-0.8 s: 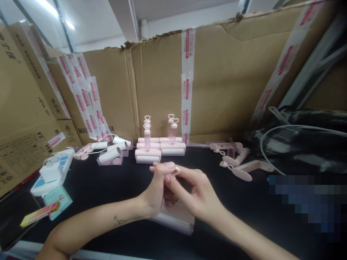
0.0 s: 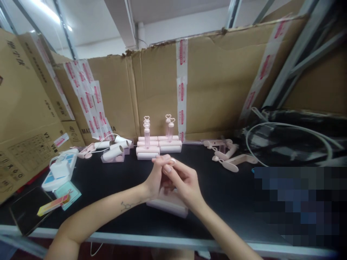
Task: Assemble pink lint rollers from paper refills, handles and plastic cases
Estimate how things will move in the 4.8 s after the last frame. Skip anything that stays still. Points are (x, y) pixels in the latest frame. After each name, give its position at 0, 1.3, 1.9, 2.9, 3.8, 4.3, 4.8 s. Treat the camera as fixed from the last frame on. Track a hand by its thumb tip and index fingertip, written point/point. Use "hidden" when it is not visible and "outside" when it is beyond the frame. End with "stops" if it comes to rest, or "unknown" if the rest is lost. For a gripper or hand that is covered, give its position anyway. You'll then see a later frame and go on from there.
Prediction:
pink lint roller in clear case: (168, 202) (173, 152) stops
pink heart-shaped handle cap: (168, 161) (172, 127) stops
white paper refill roll: (113, 152) (116, 153) (164, 175) (181, 177) (178, 172) (178, 181) hidden
translucent purple plastic case: (114, 159) (119, 160) (156, 177) (196, 147) (155, 162) stops
left hand: (165, 153)/(171, 172) (118, 161)/(114, 149) (160, 188)/(155, 165) (184, 159)/(202, 161) (182, 186)/(169, 158) (186, 188)/(179, 171) (186, 187)/(184, 177)
right hand: (165, 166)/(157, 162) (182, 152)/(189, 139) (168, 180)/(164, 166) (195, 144)/(181, 150) (188, 166)/(181, 164) (181, 179)/(168, 167) (175, 192)/(163, 175)

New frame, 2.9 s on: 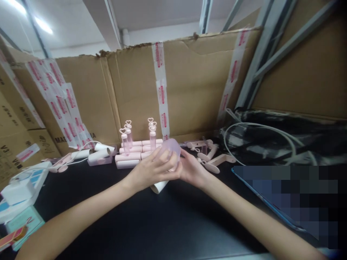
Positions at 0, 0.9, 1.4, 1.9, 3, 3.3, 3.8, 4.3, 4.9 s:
white paper refill roll: (159, 186) (157, 180) (156, 192) hidden (150, 183) (156, 187) (157, 192) (155, 191) (148, 187)
translucent purple plastic case: (170, 153) (126, 174) stops
pink roller frame: (220, 161) (220, 161) (220, 161) (220, 161) (220, 161) (220, 161) (220, 161) (214, 168) (175, 192)
round pink roller end caps: hidden (176, 167) hidden hidden (142, 178) (150, 193) (155, 195) (150, 191) (136, 182)
left hand: (163, 165)/(180, 166) (162, 196)/(149, 164) (166, 198)/(160, 177) (165, 197)/(163, 185) (148, 175)/(156, 175) (157, 194)/(157, 170) (162, 197)/(161, 173) (153, 192)/(161, 185) (134, 173)/(152, 172)
right hand: (175, 147)/(162, 154) (168, 172)/(162, 169) (160, 189)/(145, 176) (153, 205)/(137, 187) (162, 171)/(156, 177) (166, 171)/(157, 159) (174, 153)/(170, 141) (211, 168)/(210, 167) (177, 199)/(170, 186)

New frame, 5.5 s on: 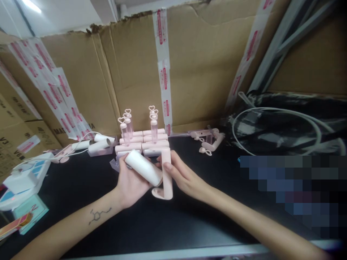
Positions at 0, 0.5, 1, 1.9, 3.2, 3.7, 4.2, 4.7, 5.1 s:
white paper refill roll: (144, 168) (150, 178) (151, 183) (156, 187) (153, 182) (154, 197) (154, 202) (153, 184) (143, 186)
pink roller frame: (166, 174) (169, 181) (167, 185) (171, 190) (163, 185) (163, 200) (163, 198) (159, 179) (155, 182)
left hand: (134, 153)/(145, 156) (139, 156)/(159, 163) (143, 159)/(165, 169) (161, 196)/(154, 182) (161, 197)/(155, 166) (156, 209)/(155, 182) (153, 212)/(153, 188) (147, 189)/(152, 168) (154, 180)/(142, 158)
right hand: (165, 163)/(160, 161) (164, 165)/(156, 163) (163, 166)/(159, 169) (170, 196)/(163, 183) (164, 186)/(155, 170) (165, 199)/(159, 195) (166, 201)/(165, 203) (156, 195)/(159, 161) (153, 198)/(150, 171)

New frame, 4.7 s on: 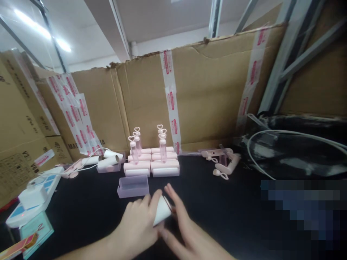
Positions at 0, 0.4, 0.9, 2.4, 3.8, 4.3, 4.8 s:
white paper refill roll: (162, 210) (152, 212) (177, 182) (157, 226) (160, 225) (152, 230) hidden
translucent purple plastic case: (133, 186) (133, 186) (138, 191) (157, 231) (160, 228) (149, 235) (158, 243)
pink roller frame: (169, 204) (164, 208) (177, 165) (157, 213) (160, 212) (149, 222) (159, 233)
translucent pink handle: hidden hidden hidden hidden (156, 190) (155, 198) (163, 202)
left hand: (156, 216)/(162, 191) (165, 207)/(151, 179) (128, 206)/(129, 200) (139, 227)/(140, 193) (141, 230)/(144, 199) outside/(140, 218) outside/(146, 214)
right hand: (167, 225)/(169, 184) (164, 229)/(160, 194) (188, 176)/(183, 167) (226, 172)/(219, 167) (152, 187)/(155, 185) (154, 189)/(158, 192) (160, 197)/(163, 202)

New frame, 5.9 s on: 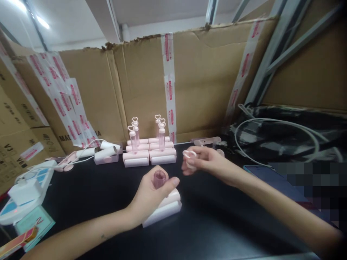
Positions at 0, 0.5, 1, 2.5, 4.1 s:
white paper refill roll: (163, 214) (161, 214) (162, 213) (165, 224) (157, 218)
pink roller frame: (169, 200) (164, 202) (165, 201) (168, 210) (160, 206)
translucent pink handle: (160, 179) (159, 183) hidden (160, 191) (159, 190)
pink heart-shaped handle cap: (190, 157) (159, 164) (162, 166) (160, 170) (160, 164)
left hand: (177, 177)/(164, 183) (178, 177)/(166, 182) (176, 186)/(167, 183) (147, 159)/(160, 184) (167, 162)/(164, 186)
right hand: (184, 160)/(185, 160) (157, 172)/(152, 168) (154, 171)/(149, 176) (154, 170)/(149, 182) (143, 175)/(132, 181)

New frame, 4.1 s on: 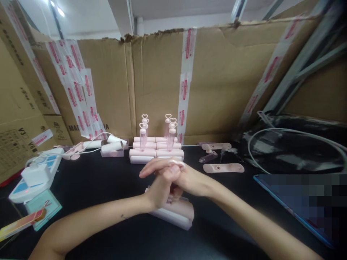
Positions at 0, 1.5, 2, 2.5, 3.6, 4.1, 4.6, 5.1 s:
white paper refill roll: (171, 218) (142, 168) stops
translucent purple plastic case: (171, 221) (144, 171) (148, 173) stops
pink roller frame: (175, 207) (143, 160) stops
translucent pink handle: (172, 191) (141, 146) (141, 149) stops
pink heart-shaped handle cap: (177, 165) (139, 133) stops
white paper refill roll: (112, 147) (112, 147) (115, 149) (104, 163) (194, 174) (195, 179) (196, 183) (197, 189)
translucent purple plastic case: (113, 154) (113, 154) (117, 155) (107, 169) (164, 181) (220, 158) (143, 186) (142, 188)
round pink roller end caps: hidden hidden hidden hidden (164, 181) (191, 178) (220, 176) (223, 186)
left hand: (182, 163)/(176, 186) (136, 171)/(135, 154) (113, 155)/(108, 147) (105, 170)/(97, 163) (156, 189)/(155, 170) (205, 175)/(219, 180) (136, 190)/(133, 174) (200, 205)/(193, 169)

